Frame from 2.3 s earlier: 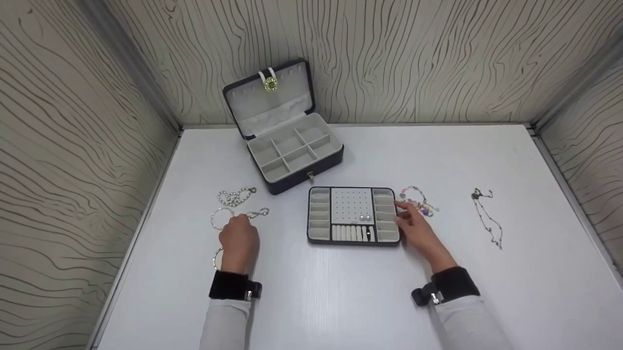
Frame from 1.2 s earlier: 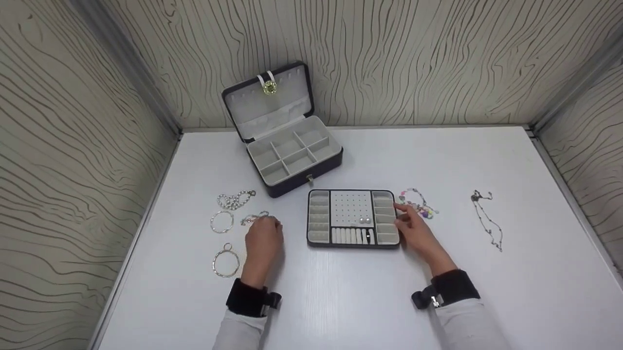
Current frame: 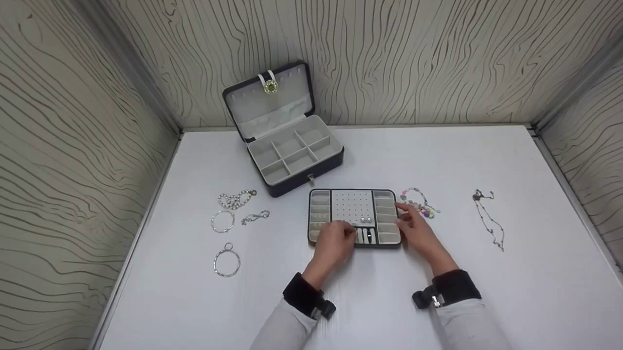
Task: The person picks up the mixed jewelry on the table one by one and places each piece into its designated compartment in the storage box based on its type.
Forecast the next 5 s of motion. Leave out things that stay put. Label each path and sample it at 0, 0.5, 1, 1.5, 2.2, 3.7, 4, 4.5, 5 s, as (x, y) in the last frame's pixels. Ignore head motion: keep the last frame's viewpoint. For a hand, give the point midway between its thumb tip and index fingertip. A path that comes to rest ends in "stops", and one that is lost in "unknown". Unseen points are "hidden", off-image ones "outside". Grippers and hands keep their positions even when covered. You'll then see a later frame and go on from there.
left hand: (362, 242) (364, 246) (365, 246) (364, 242) (360, 246) (235, 249) (238, 250) (240, 248) (244, 243)

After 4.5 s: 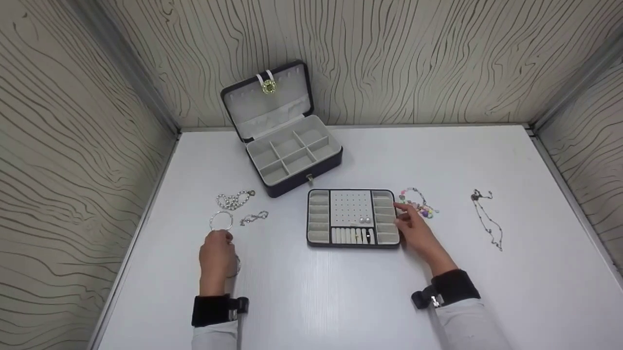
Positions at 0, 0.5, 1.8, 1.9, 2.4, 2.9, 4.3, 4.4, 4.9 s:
thin metal ring: hidden hidden (317, 225) (322, 226) (341, 234) (349, 232) hidden hidden hidden
left hand: (238, 249) (242, 244) (324, 232) (329, 234) (348, 239) (356, 241) (358, 246) (358, 247) (356, 251)

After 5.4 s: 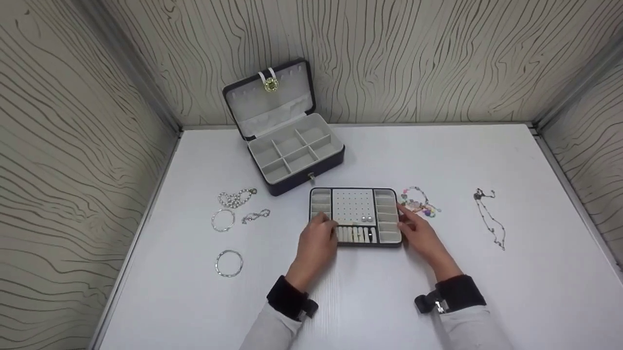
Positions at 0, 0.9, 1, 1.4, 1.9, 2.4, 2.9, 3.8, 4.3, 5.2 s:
small gold ring: (359, 234) (359, 234) (360, 230) (369, 219) (383, 203) (389, 198) (390, 197) (396, 196) stops
thin metal ring: (353, 234) (353, 234) (355, 230) (364, 219) (377, 203) (384, 198) (385, 197) stops
jewelry organizer tray: (355, 216) (355, 216) (356, 212) (363, 201) (377, 187) (384, 183) stops
dark jewelry box with lid: (290, 140) (290, 140) (290, 140) (290, 140) (290, 140) (290, 140) (290, 140) (290, 139) (288, 145) (291, 156)
left hand: (342, 238) (328, 245) (329, 244) (338, 229) (352, 215) (359, 210) (347, 195) (309, 187) (305, 192) (294, 207)
right hand: (406, 222) (409, 244) (409, 241) (415, 229) (428, 214) (435, 209) (434, 208) (413, 205) (376, 192) (351, 184)

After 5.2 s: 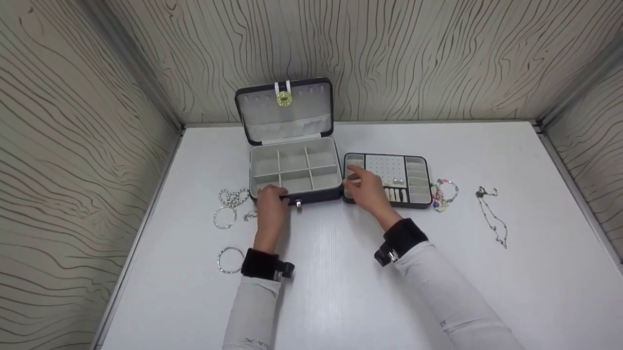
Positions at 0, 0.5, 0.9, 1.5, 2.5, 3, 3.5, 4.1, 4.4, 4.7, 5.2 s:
dark jewelry box with lid: (292, 154) (294, 155) (293, 156) (304, 162) stops
colorful beaded bracelet: (444, 194) (444, 194) (444, 194) (444, 194) (444, 194) (444, 194) (431, 174) (431, 175) (432, 176) (433, 175) (435, 150)
left hand: (296, 205) (283, 198) (261, 195) (267, 197) stops
right hand: (353, 182) (347, 183) (347, 183) (356, 192) (417, 183) (457, 187) (450, 187) (450, 190) (452, 190) (463, 181) (488, 154)

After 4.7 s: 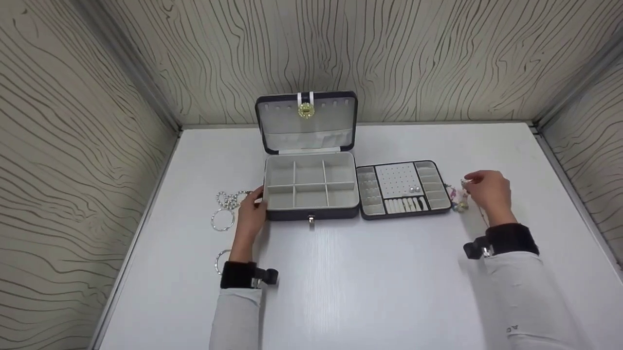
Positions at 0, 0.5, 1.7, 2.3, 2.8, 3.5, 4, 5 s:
colorful beaded bracelet: (458, 196) (480, 182) (342, 156) (345, 159) (344, 161) (334, 175) stops
right hand: (472, 189) (499, 164) (358, 138) (353, 139) (351, 145) (345, 179) (341, 190) (364, 182)

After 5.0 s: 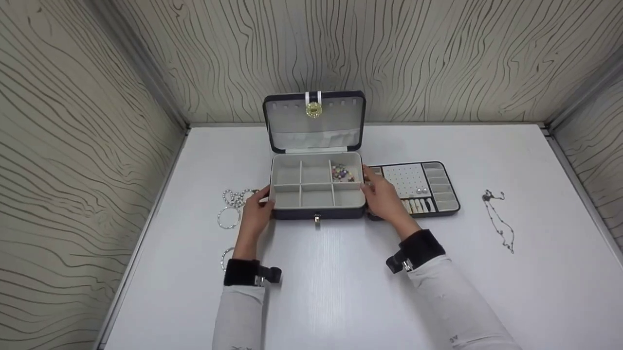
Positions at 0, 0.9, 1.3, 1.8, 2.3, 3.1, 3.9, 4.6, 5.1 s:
small silver bangle: (228, 218) (228, 218) (228, 218) (228, 218) (228, 218) (232, 218) (237, 216) (270, 195) (311, 193)
left hand: (280, 201) (279, 201) (279, 204) (238, 203) (235, 221) (240, 227) (250, 220) (282, 200) (323, 197)

